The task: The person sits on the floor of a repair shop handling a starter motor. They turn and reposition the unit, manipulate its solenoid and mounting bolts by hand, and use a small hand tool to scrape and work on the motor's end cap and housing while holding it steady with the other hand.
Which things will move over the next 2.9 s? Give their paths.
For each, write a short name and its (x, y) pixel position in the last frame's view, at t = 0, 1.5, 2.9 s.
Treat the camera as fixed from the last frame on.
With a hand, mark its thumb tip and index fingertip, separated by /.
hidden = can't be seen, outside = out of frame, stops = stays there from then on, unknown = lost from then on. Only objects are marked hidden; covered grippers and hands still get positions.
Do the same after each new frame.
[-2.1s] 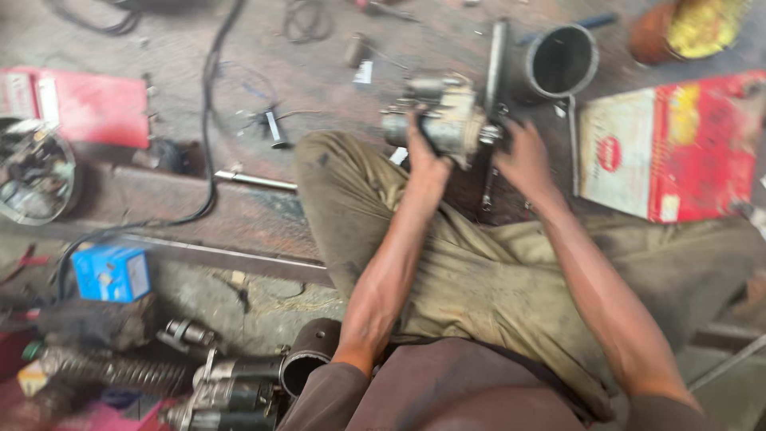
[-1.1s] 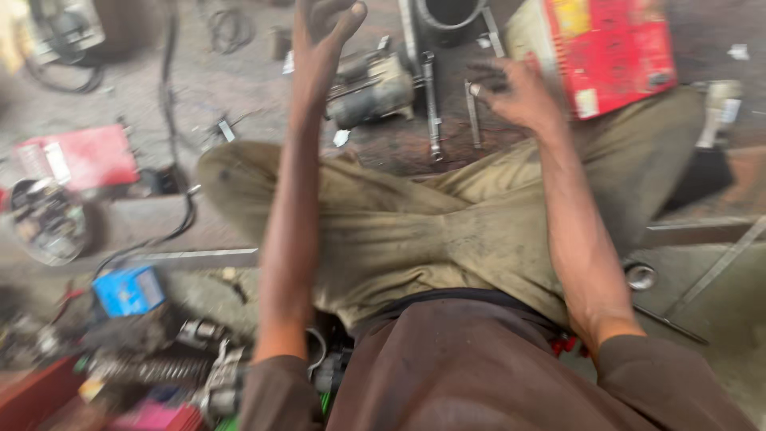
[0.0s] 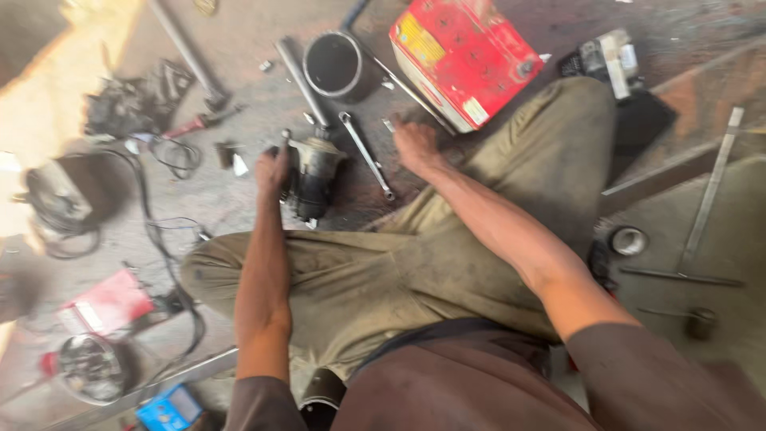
starter motor: (308, 175) (305, 184) (330, 157)
short thin metal rod: (391, 127) (394, 106) (394, 106)
left hand: (297, 128)/(284, 146) (300, 136)/(292, 149) (294, 110)/(297, 130)
right hand: (404, 133)/(397, 118) (430, 124)/(482, 44) (466, 63)/(465, 34)

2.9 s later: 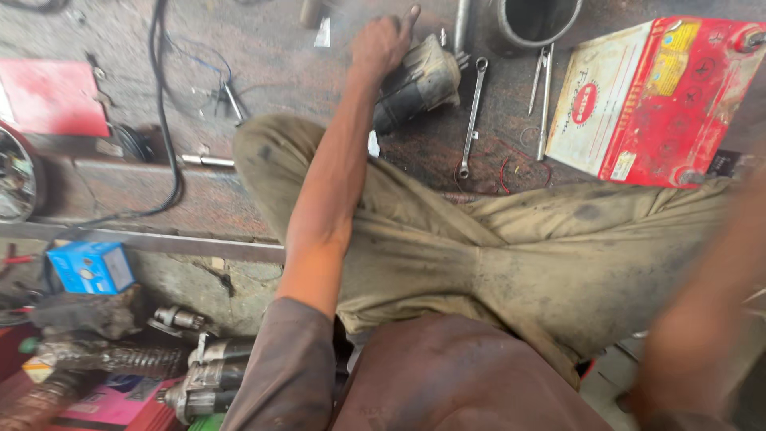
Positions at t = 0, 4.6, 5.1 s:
right hand: (686, 104)/(715, 75) (458, 89)/(454, 71) (460, 84)/(456, 63)

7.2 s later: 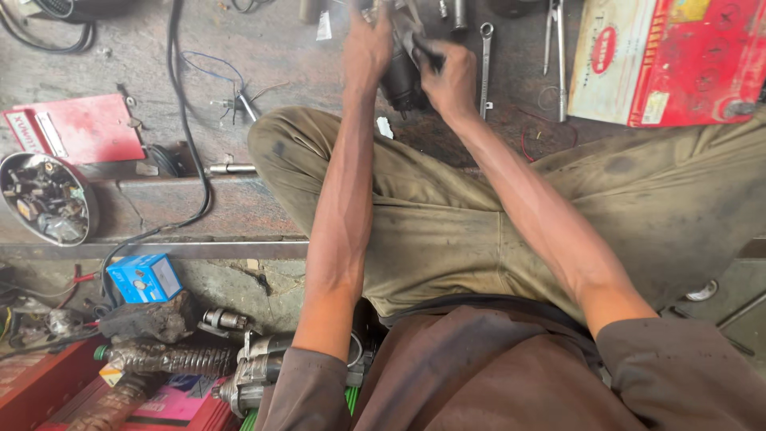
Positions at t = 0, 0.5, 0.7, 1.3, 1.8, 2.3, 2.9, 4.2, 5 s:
starter motor: (399, 54) (397, 53) (396, 58) (398, 56) (398, 55) (393, 53) (395, 59) (397, 48) (428, 10)
folded piece of sandpaper: (414, 46) (417, 55) (417, 41) (423, 37) (417, 41) (411, 45) (405, 18) (477, 20) (495, 19)
left hand: outside outside outside outside outside outside outside (415, 12)/(359, 0) (423, 40)/outside
right hand: (414, 41)/(416, 25) (414, 51)/(416, 27) (410, 47)/(416, 24) (414, 46)/(417, 22) (415, 52)/(411, 29) (414, 55)/(407, 31) (416, 31)/(397, 12) (467, 9)/outside (484, 26)/(485, 10)

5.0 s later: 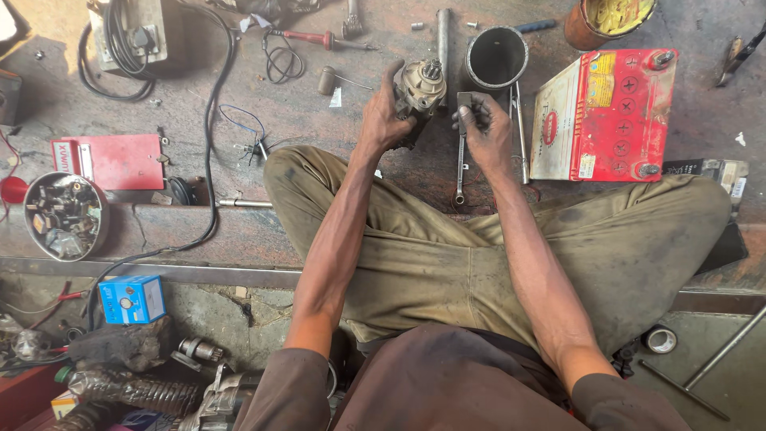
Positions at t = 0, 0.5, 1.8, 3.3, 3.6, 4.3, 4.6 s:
starter motor: (418, 96) (401, 111) (400, 126) (402, 121) (399, 120) stops
folded piece of sandpaper: (468, 105) (446, 110) (430, 130) (430, 115) (430, 130) (422, 127) (422, 108)
left hand: (413, 117)/(401, 60) (396, 144)/(376, 100) (417, 166)/(383, 91) (419, 157)/(384, 87) (416, 157)/(382, 87) (416, 145)/(370, 85) (413, 137)/(372, 83)
right hand: (459, 109)/(461, 99) (442, 107)/(446, 90) (427, 122)/(433, 113) (425, 103)/(430, 93) (427, 113)/(432, 102) (422, 113)/(427, 103) (423, 114)/(426, 104)

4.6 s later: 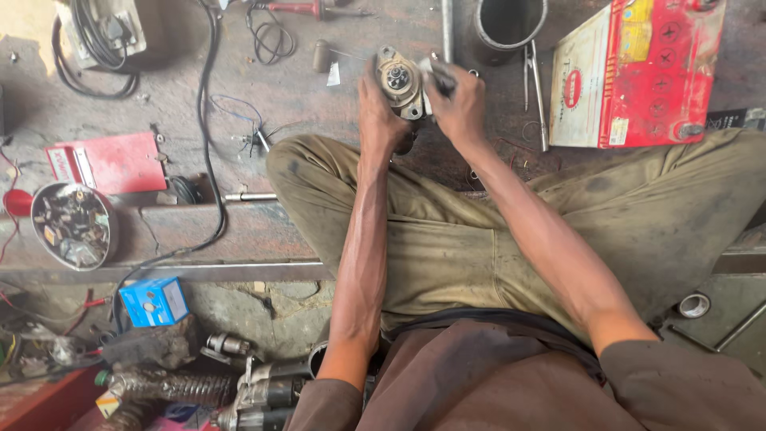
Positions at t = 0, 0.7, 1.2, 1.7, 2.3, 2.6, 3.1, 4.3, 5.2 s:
starter motor: (400, 89) (403, 90) (399, 90) (403, 95) (406, 98) (405, 99) (404, 97) (418, 93) (412, 89)
folded piece of sandpaper: (429, 77) (422, 59) (437, 76) (423, 67) (436, 95) (428, 70) (436, 99) (454, 75) (444, 109)
left hand: (421, 110)/(371, 53) (417, 115)/(378, 54) (419, 113)/(374, 53) (416, 117)/(384, 55) (414, 122)/(386, 56) (415, 124)/(390, 58) (419, 119)/(387, 54) (415, 121)/(407, 59) (415, 115)/(395, 55)
right hand: (431, 83)/(432, 72) (423, 63)/(427, 49) (443, 78)/(446, 58) (427, 67)/(426, 58) (437, 93)/(439, 78) (429, 73)/(430, 61) (435, 88)/(436, 70) (446, 72)/(446, 55) (443, 91)/(445, 78)

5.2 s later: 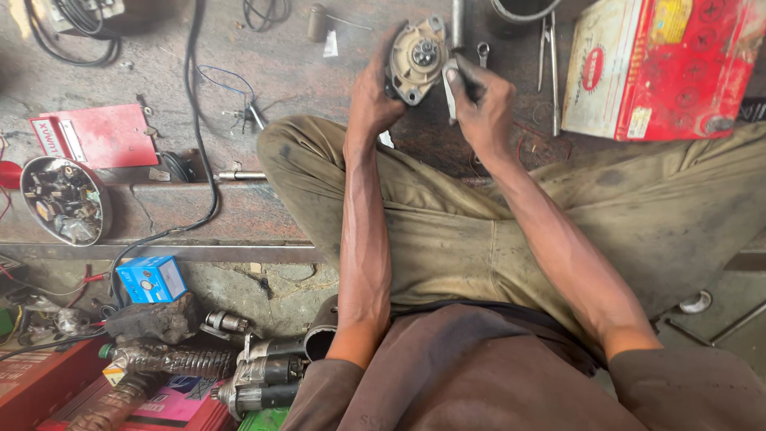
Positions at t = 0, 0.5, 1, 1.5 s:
starter motor: (415, 62) (416, 56) (431, 55) (437, 46)
left hand: (418, 90)/(398, 22) (421, 87)/(399, 20) (438, 79)/(415, 22) (436, 72)/(412, 13)
right hand: (450, 66)/(453, 50) (452, 62)/(453, 49) (451, 80)/(445, 58) (430, 76)/(429, 63)

